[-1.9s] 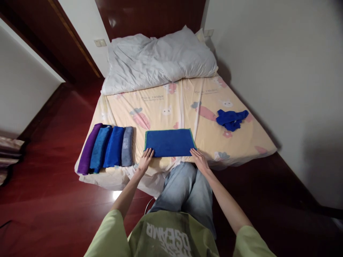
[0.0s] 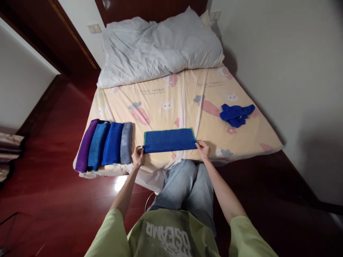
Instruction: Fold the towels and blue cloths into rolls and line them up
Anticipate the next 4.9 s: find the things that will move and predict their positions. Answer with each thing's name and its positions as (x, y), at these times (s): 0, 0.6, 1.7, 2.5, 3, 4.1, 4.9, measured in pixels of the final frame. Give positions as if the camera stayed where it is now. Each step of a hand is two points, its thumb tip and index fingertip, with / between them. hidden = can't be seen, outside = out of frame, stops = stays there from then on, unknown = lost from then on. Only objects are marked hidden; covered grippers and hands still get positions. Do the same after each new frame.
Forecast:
blue towel with green trim: (170, 140) (170, 140) (170, 149) (170, 145) (170, 144) (169, 143) (171, 149)
left hand: (143, 149)/(141, 147) (146, 151)/(146, 148) (147, 163)/(152, 155) (145, 153)/(144, 149) (144, 148)/(142, 147) (149, 152)/(154, 145) (146, 156)/(147, 150)
right hand: (196, 142)/(197, 143) (195, 145)/(194, 141) (196, 158)/(189, 153) (195, 147)/(196, 146) (193, 142)/(195, 143) (194, 148)/(187, 142) (194, 150)/(193, 145)

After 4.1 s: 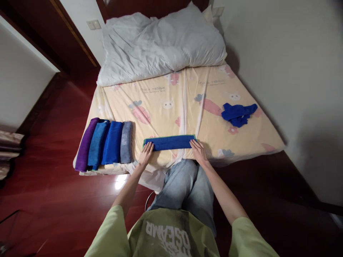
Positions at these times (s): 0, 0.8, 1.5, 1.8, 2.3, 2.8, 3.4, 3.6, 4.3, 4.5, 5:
blue towel with green trim: (170, 143) (171, 148) (170, 145) (171, 145) (172, 144) (169, 146) (114, 150) (107, 145) (104, 152) (102, 146) (102, 146)
left hand: (150, 151)/(154, 144) (146, 155)/(147, 150) (146, 145)/(144, 143) (147, 146)/(146, 143) (151, 150)/(154, 146) (142, 143)/(145, 141) (108, 123)/(114, 123) (103, 121)/(108, 121) (108, 132)/(116, 127) (142, 149)/(148, 145) (177, 152)/(179, 150)
right hand: (195, 148)/(188, 141) (195, 150)/(194, 145) (191, 140)/(193, 140) (193, 141)/(194, 136) (195, 145)/(190, 141) (190, 152)/(186, 149) (103, 183)/(103, 185) (94, 178)/(96, 180) (128, 174)/(123, 176) (164, 174)/(158, 172) (184, 172)/(179, 169)

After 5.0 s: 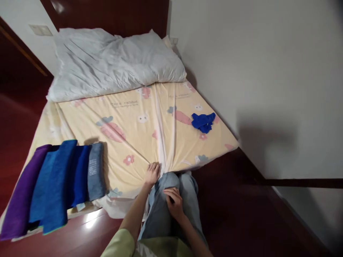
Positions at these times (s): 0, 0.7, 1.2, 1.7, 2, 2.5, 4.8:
royal blue cloth: (203, 122) (204, 123) (174, 142) (171, 152) (169, 160) (162, 178) (176, 171)
left hand: (159, 169)/(160, 167) (160, 172)/(160, 167) (159, 172)/(159, 168) (153, 201)/(156, 197) (139, 243)/(145, 231) (153, 218)/(154, 211) (10, 195)/(29, 177)
right hand: (170, 192)/(164, 191) (196, 131)/(197, 127) (171, 174)/(163, 171) (172, 187)/(169, 180) (158, 197)/(151, 203) (164, 217)/(158, 223) (302, 165)/(290, 154)

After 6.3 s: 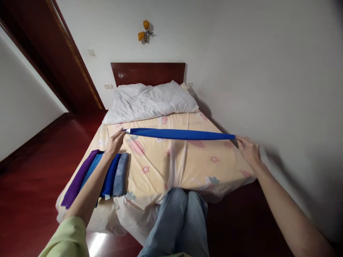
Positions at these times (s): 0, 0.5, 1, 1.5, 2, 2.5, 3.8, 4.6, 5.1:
royal blue cloth: (181, 134) (175, 166) (175, 169) (174, 170) (175, 172) (174, 164) stops
left hand: (123, 136)/(127, 133) (133, 178)/(136, 179) (131, 187)/(136, 184) (136, 157)/(138, 156) (143, 150)/(142, 152) (141, 148)/(140, 146) (154, 211)/(159, 212) (173, 151)/(175, 151) (173, 148)/(173, 147)
right hand: (238, 141)/(233, 139) (222, 181)/(218, 180) (222, 191)/(219, 191) (213, 159)/(211, 157) (206, 152)/(208, 153) (204, 148)/(205, 146) (179, 181)/(178, 183) (175, 175)/(175, 177) unknown

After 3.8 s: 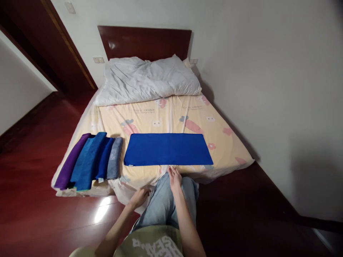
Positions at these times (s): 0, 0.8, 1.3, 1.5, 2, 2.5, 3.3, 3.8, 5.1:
royal blue cloth: (168, 149) (168, 149) (170, 150) (170, 148) (170, 148) (166, 146) (172, 134) (180, 148) (146, 128)
left hand: (147, 192)/(152, 193) (168, 136)/(171, 136) (169, 133)/(170, 132) (169, 131)/(170, 130) (170, 130)/(171, 130) (167, 115)/(168, 115) (128, 65)/(128, 75) (141, 99)/(141, 96) (124, 137)/(126, 137)

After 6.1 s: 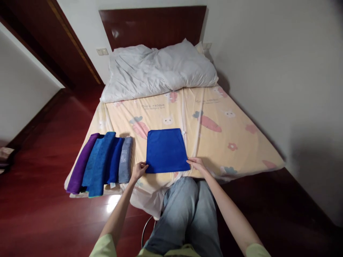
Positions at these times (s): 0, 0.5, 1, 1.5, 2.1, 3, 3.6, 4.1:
left hand: (148, 165)/(147, 165) (150, 134)/(149, 135) (149, 129)/(149, 129) (152, 131)/(153, 130) (159, 133)/(158, 128) (155, 169)/(157, 159) (149, 166)/(153, 163) (146, 166)/(149, 163)
right hand: (186, 160)/(187, 160) (179, 135)/(180, 135) (181, 129)/(181, 131) (179, 128)/(180, 130) (171, 132)/(171, 127) (183, 167)/(178, 158) (190, 164)/(183, 159) (192, 163)/(187, 161)

